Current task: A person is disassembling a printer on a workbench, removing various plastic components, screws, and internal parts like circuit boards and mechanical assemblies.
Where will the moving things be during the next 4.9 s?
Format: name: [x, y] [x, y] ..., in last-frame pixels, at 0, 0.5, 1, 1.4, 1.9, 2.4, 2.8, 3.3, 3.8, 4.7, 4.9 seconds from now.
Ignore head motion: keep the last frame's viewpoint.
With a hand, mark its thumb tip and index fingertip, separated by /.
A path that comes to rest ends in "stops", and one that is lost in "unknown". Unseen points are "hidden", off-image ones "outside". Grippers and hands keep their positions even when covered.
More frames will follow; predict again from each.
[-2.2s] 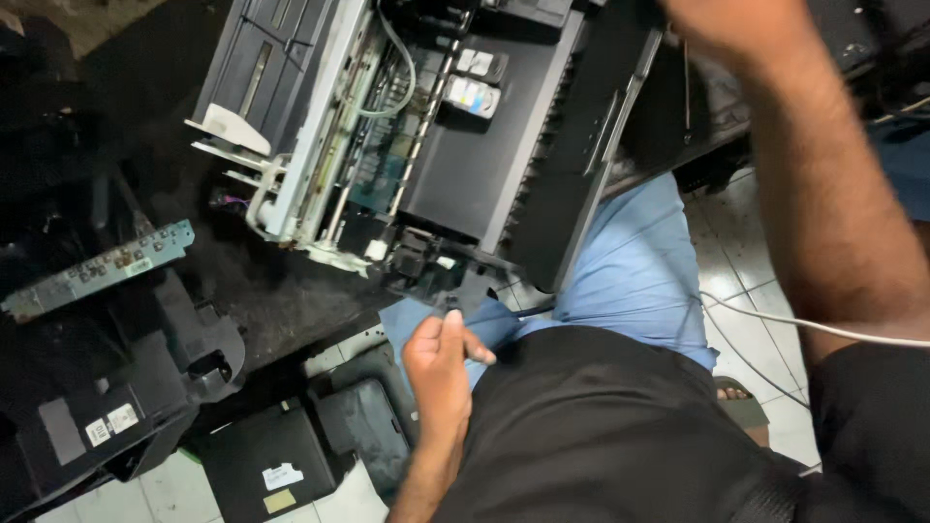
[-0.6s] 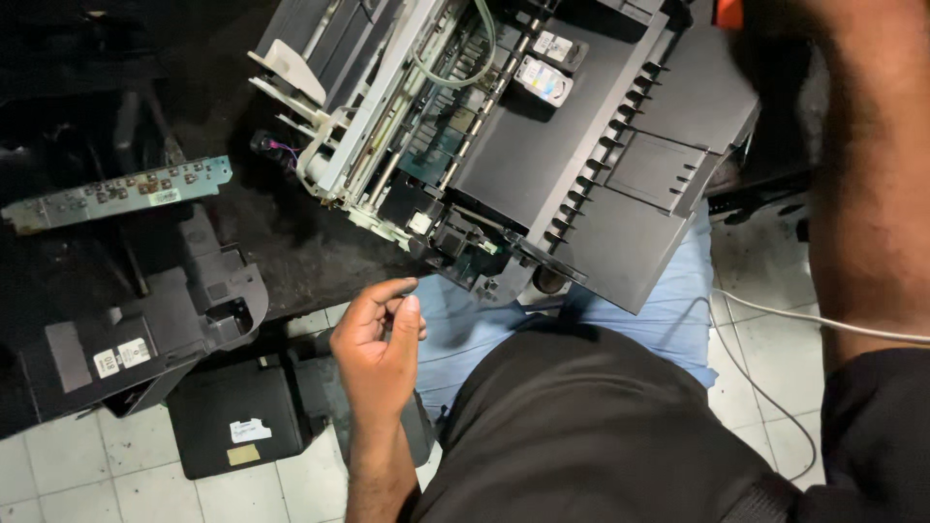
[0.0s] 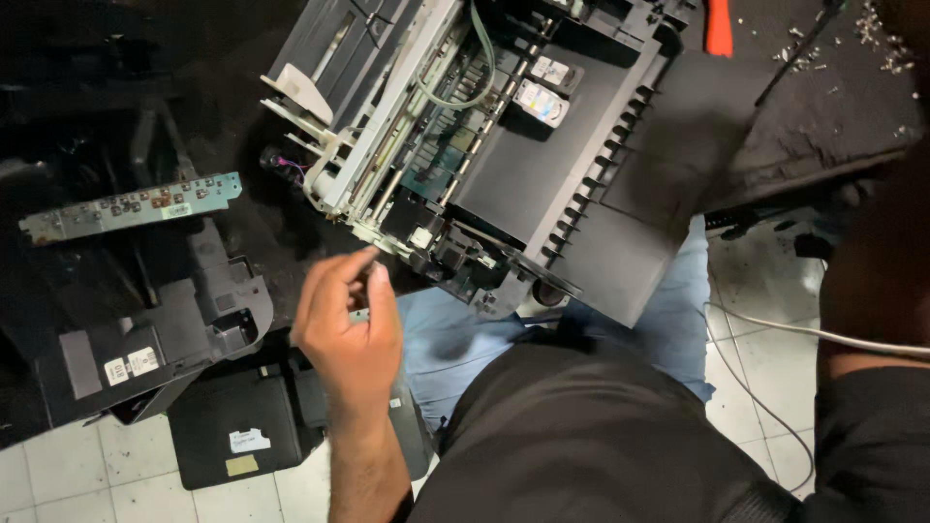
opened inkjet printer: [506, 138] [491, 148] [488, 141] [498, 107] [504, 96] [488, 108] [492, 101] stops
yellow-handled screwdriver: hidden [644, 60] [691, 100] [683, 112] [652, 97] stops
left hand: [375, 263]/[376, 250] [373, 148]/[363, 116] [342, 182]/[334, 161] [341, 182]/[342, 158] stops

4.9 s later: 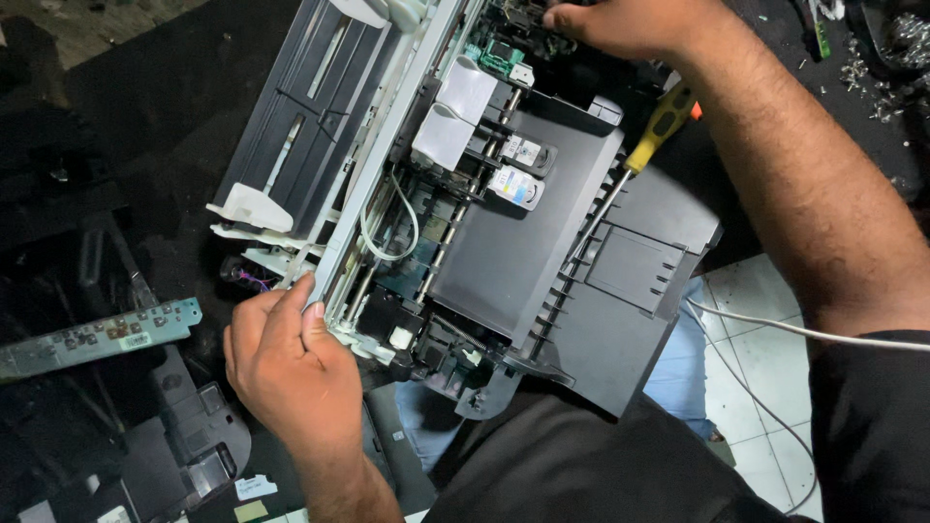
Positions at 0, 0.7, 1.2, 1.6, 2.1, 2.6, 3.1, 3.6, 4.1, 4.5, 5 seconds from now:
opened inkjet printer: [472, 189] [472, 187] [476, 187] [469, 193] [436, 206] stops
narrow grey-green plastic bracket: hidden hidden hidden hidden [592, 155] [589, 141] [612, 133] [598, 116] [597, 107] [579, 121] [583, 115]
left hand: [311, 310]/[309, 277] [306, 307]/[309, 274] [298, 306]/[307, 273] [302, 307]/[305, 271] [225, 221]/[246, 195] [272, 285]/[248, 261] [325, 340]/[323, 331] [344, 331]/[340, 324] [357, 330]/[350, 321] [367, 326]/[352, 314] [379, 314]/[366, 305]

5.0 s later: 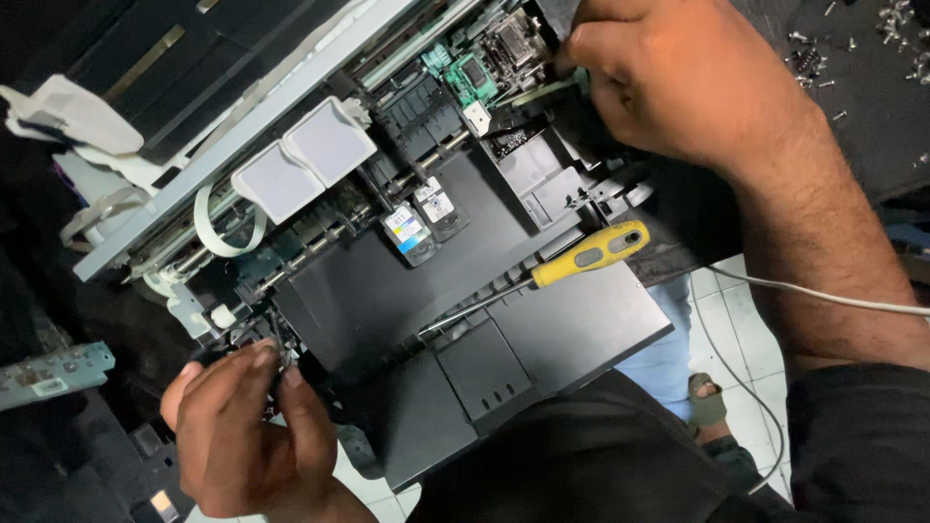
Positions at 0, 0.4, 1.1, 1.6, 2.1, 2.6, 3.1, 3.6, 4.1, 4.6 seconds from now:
narrow grey-green plastic bracket: [535, 93] [618, 40] [511, 116] [530, 109] [526, 101] [524, 108] [522, 109] [528, 95] [525, 100] [534, 92]
left hand: [286, 367]/[268, 359] [295, 372]/[269, 359] [312, 373]/[310, 366] [315, 362]/[311, 354] [485, 288]/[476, 241] [468, 285]/[458, 242] [482, 278]/[472, 229] [481, 288]/[468, 240] [503, 250]/[488, 169] [536, 238]/[496, 152]
right hand: [615, 70]/[569, 65] [713, 69]/[693, 20] [509, 145]/[508, 118] [602, 91]/[595, 46] [587, 97]/[567, 53] [573, 97]/[565, 66] [562, 79]/[574, 72] [570, 72]/[583, 65] [555, 76]/[579, 74] [574, 68]/[593, 58]

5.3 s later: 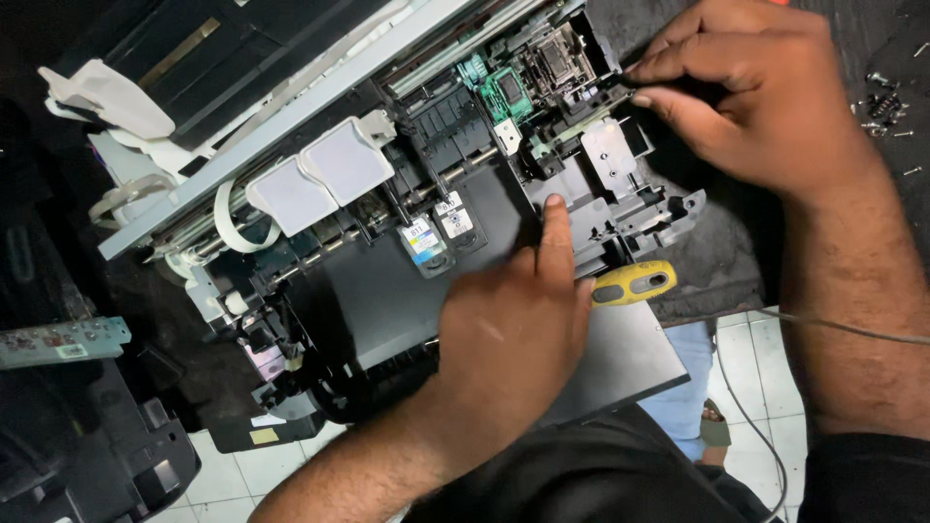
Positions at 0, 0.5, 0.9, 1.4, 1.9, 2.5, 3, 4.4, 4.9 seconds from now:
narrow grey-green plastic bracket: [577, 122] [565, 126] [569, 127] [588, 124] [660, 48] [615, 99] [600, 112] stops
left hand: [588, 291]/[552, 200] [568, 300]/[539, 212] [576, 261]/[539, 175] [586, 274]/[548, 178] [515, 439]/[507, 341] [525, 430]/[524, 338] [534, 428]/[540, 338] [523, 417]/[533, 336] [527, 423]/[539, 337]
right hand: [626, 89]/[636, 81] [604, 94]/[625, 93] [607, 95]/[624, 87] [626, 102]/[642, 77] [723, 30]/outside [660, 69]/[689, 55] [648, 85]/[660, 67] [645, 75]/[653, 65] [642, 74]/[651, 70]

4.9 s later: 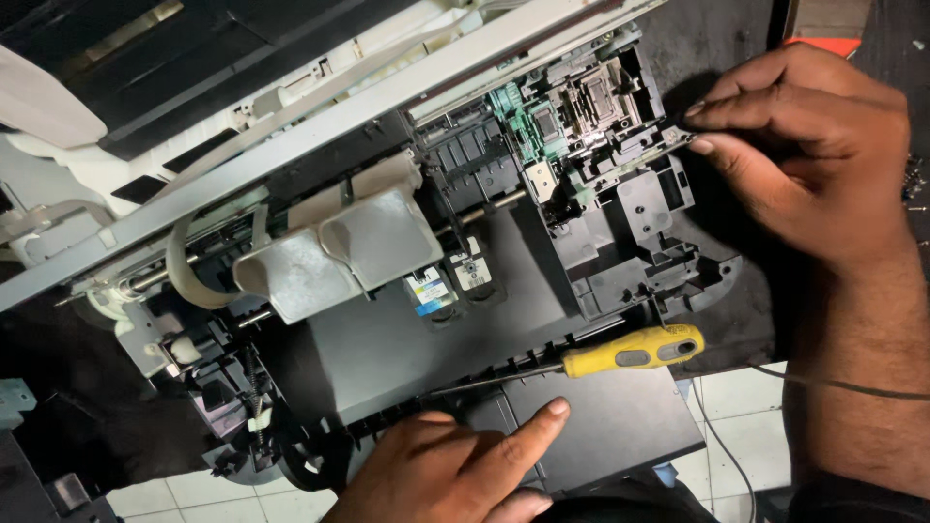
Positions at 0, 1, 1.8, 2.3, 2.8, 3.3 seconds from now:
narrow grey-green plastic bracket: [634, 160] [607, 174] [608, 172] [608, 175] [602, 176] [617, 173]
left hand: [536, 500]/[556, 409] [570, 335]/[564, 227] [579, 347]/[556, 228] [572, 347]/[548, 234] [575, 323]/[555, 219] [574, 321]/[552, 215]
right hand: [686, 127]/[696, 125] [656, 144]/[673, 145] [664, 131]/[691, 139] [655, 152]/[672, 144] [666, 146]/[656, 138] [685, 134]/[670, 130]

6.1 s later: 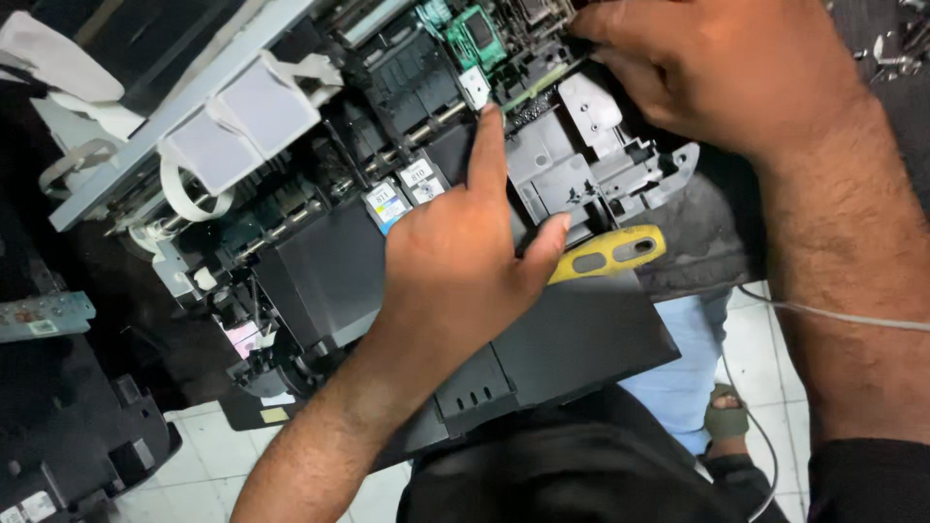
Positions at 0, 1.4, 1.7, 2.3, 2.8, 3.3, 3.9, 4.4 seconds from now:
opened inkjet printer: [349, 196] [349, 196] [349, 196] [349, 196] [349, 196] [349, 196] [368, 189] [385, 197]
narrow grey-green plastic bracket: [538, 81] [546, 91] [550, 85] [549, 95] [542, 96] [551, 78] stops
left hand: [564, 220]/[483, 109] [578, 227]/[480, 98] [570, 221]/[490, 98] [534, 247]/[477, 124] [557, 223]/[492, 106] [569, 216]/[499, 92] [352, 431]/[346, 422] [365, 438]/[351, 396]

